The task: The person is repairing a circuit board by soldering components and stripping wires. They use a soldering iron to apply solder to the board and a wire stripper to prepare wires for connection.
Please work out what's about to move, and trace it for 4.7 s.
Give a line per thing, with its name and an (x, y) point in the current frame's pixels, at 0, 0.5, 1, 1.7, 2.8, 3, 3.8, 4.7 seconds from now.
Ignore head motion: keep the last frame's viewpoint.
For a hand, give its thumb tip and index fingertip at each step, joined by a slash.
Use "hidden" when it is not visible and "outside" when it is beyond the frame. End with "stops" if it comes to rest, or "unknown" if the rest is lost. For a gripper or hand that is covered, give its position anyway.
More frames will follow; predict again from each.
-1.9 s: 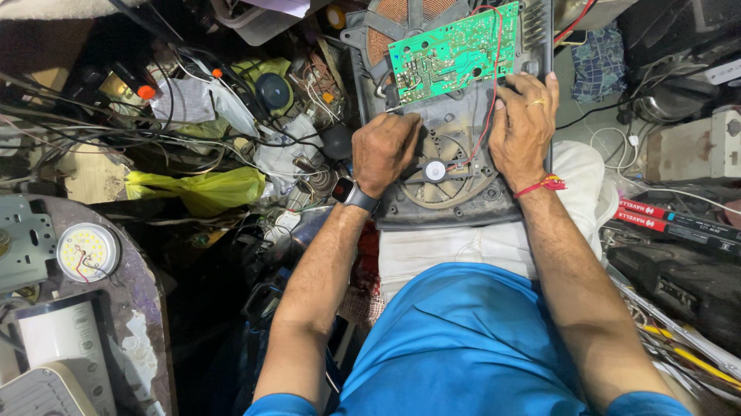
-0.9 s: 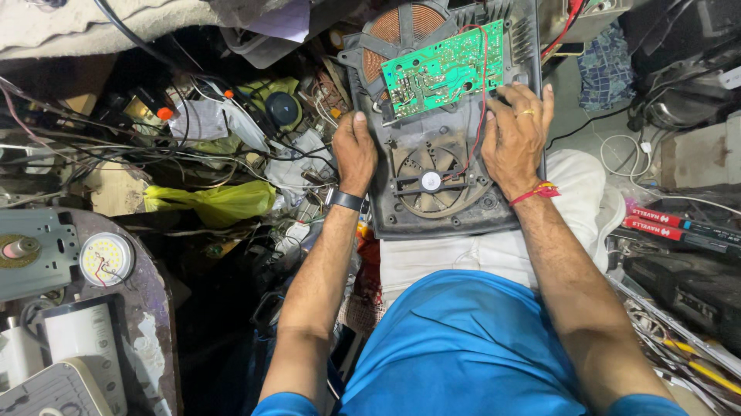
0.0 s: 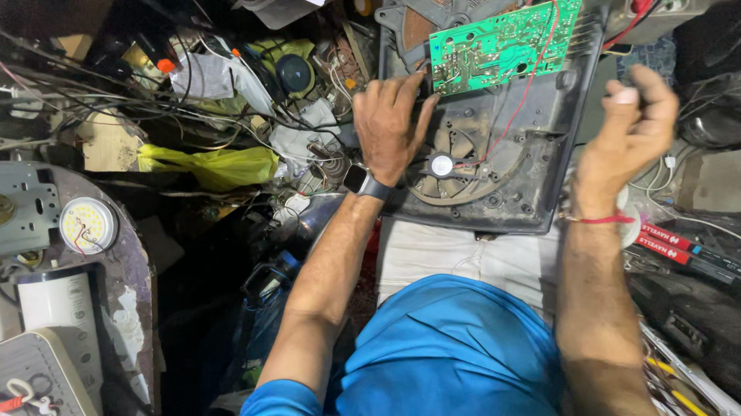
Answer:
green circuit board: (502, 49) (489, 43) (477, 40) (466, 42) (466, 46) (465, 46) (470, 46) (476, 44)
grey-handled soldering iron: hidden hidden hidden (516, 140) (493, 141) (496, 135) (487, 146) (486, 147)
left hand: (433, 98)/(418, 73) (421, 87)/(429, 60) (430, 78)/(420, 55) (425, 83)/(413, 59) stops

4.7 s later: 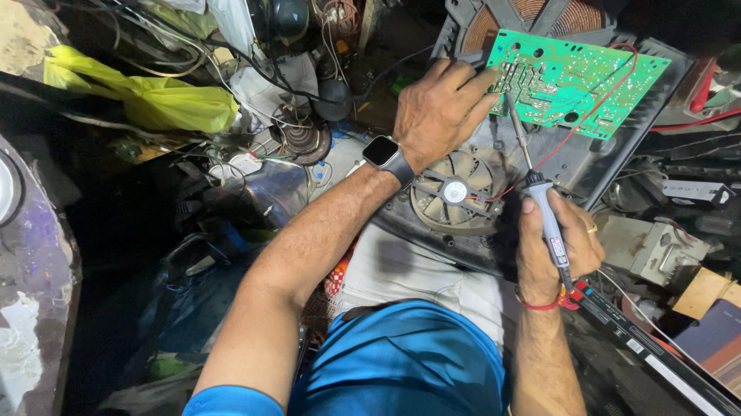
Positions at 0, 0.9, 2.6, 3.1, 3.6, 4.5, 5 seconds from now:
grey-handled soldering iron: (538, 194) (557, 196) hidden (639, 250) (675, 314) (621, 233) (620, 232)
small spool of solder wire: hidden hidden hidden hidden hidden (508, 236) (474, 234)
left hand: (494, 100)/(496, 70) (495, 101)/(495, 74) (462, 81)/(461, 57) outside outside (501, 243)/(512, 186) (479, 241)/(509, 225)
right hand: (530, 201)/(552, 193) (554, 209)/(573, 197) (646, 274)/(620, 262) (651, 289)/(620, 276) (677, 343)/(657, 298) (541, 245)/(612, 250) (538, 246)/(605, 248)

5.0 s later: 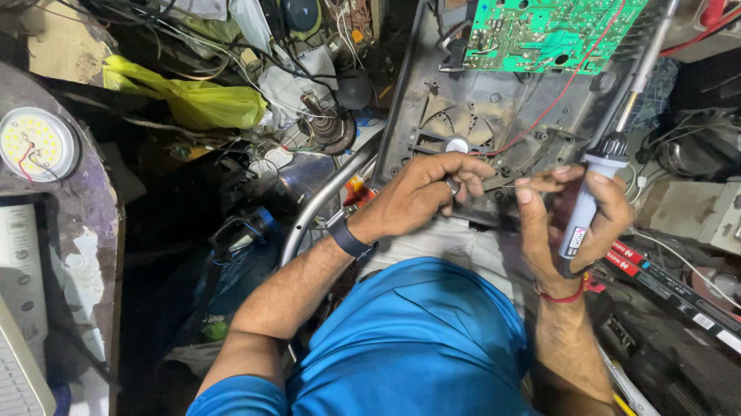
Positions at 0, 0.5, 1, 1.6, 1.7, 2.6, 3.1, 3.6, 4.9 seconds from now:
grey-handled soldering iron: (604, 164) (586, 159) (543, 134) (530, 130) (526, 131) (533, 129) stops
small spool of solder wire: (453, 186) (450, 63) (448, 42) (443, 43) (442, 43) (447, 40) (446, 36) (445, 35) (454, 30)
left hand: (457, 192)/(489, 174) (459, 68)/(453, 62) (451, 47)/(444, 42) (450, 48)/(443, 39) (449, 48)/(443, 40) (441, 62)/(449, 44) (437, 57)/(447, 40) (438, 55)/(447, 39) (444, 52)/(451, 40)
right hand: (523, 193)/(587, 183) (594, 192)/(619, 152) (546, 154)/(557, 131) (525, 147)/(544, 128) (523, 148)/(543, 129) (533, 142)/(546, 123) (533, 140)/(547, 121) (540, 137)/(550, 118) (538, 135)/(548, 117)

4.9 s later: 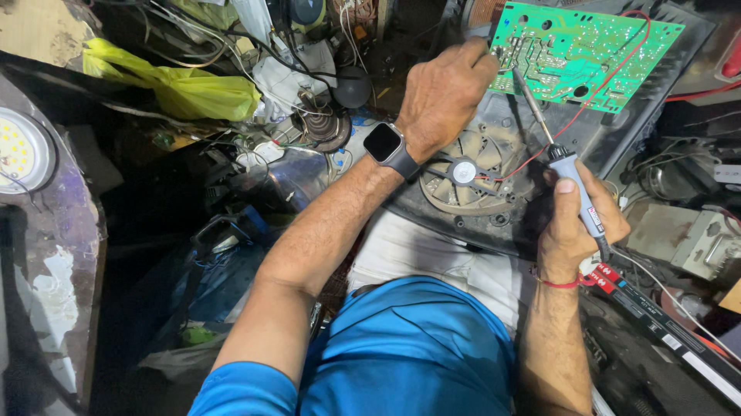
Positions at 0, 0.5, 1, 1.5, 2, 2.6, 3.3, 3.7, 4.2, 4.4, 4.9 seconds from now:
grey-handled soldering iron: (563, 165) (560, 165) (560, 167) (561, 167) (550, 171) (562, 175) (556, 171) (576, 187) (578, 200) stops
small spool of solder wire: (490, 58) (495, 57) (502, 51) (508, 56) (498, 59) stops
left hand: (476, 79)/(486, 68) (482, 79)/(488, 68) (483, 73)/(493, 62) (494, 77)/(497, 71) (486, 85)/(500, 65) (496, 81)/(494, 75) (496, 78)/(492, 76) (493, 80)/(493, 75) (497, 78)/(499, 72) (502, 78)/(503, 70) (503, 80)/(506, 67)
right hand: (567, 179)/(576, 159) (562, 181)/(574, 161) (562, 182)/(573, 161) (560, 180)/(574, 162) (546, 186)/(567, 172) (557, 191)/(578, 173) (551, 189)/(573, 173) (572, 209)/(593, 184) (573, 222)/(594, 199) stops

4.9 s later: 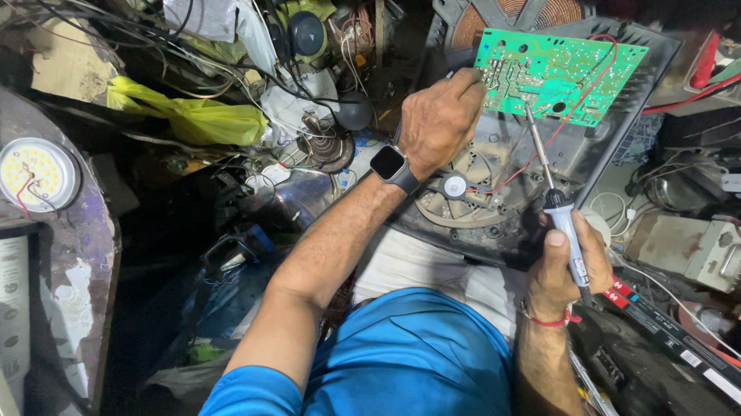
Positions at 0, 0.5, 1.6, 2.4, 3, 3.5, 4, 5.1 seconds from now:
grey-handled soldering iron: (559, 211) (562, 218) (600, 211) (623, 192) (588, 110) (597, 77) (613, 47) (598, 35)
small spool of solder wire: (475, 81) (435, 100) (514, 205) (421, 127) (424, 102) (418, 96) (421, 97) (426, 94)
left hand: (481, 102)/(482, 90) (460, 92)/(446, 76) (523, 206)/(532, 195) (446, 121)/(443, 123) (443, 89)/(441, 89) (438, 84)/(438, 81) stops
right hand: (556, 233)/(575, 209) (561, 242)/(579, 213) (553, 235)/(603, 222) (624, 224)/(646, 190) (600, 122)/(607, 110) (617, 91)/(621, 81) (635, 55)/(633, 59) (613, 39)/(612, 36)

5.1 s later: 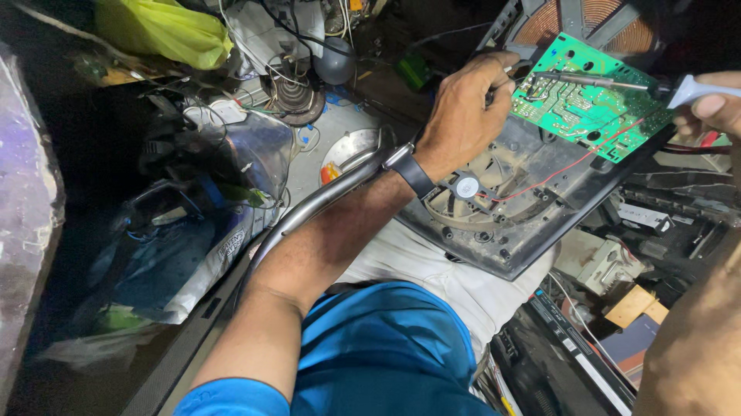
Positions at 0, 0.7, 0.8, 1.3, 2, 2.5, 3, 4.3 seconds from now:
grey-handled soldering iron: (681, 91) (673, 97) (673, 96) (667, 99) (661, 101) (645, 99) (648, 89) (645, 95)
small spool of solder wire: (492, 92) (507, 86) (508, 85) (520, 77) (520, 69) (522, 74) (524, 76) hidden
left hand: (508, 86)/(504, 82) (513, 83)/(518, 66) (515, 85)/(518, 67) (519, 86)/(525, 72) (512, 87)/(523, 71) (511, 98)/(528, 75) (508, 102)/(527, 82) outside
right hand: (700, 104)/(687, 96) (693, 113)/(683, 101) (693, 111)/(682, 101) (691, 116)/(685, 96) (673, 119)/(662, 109) (652, 116)/(654, 101) (660, 107)/(661, 89) (658, 116)/(651, 99)

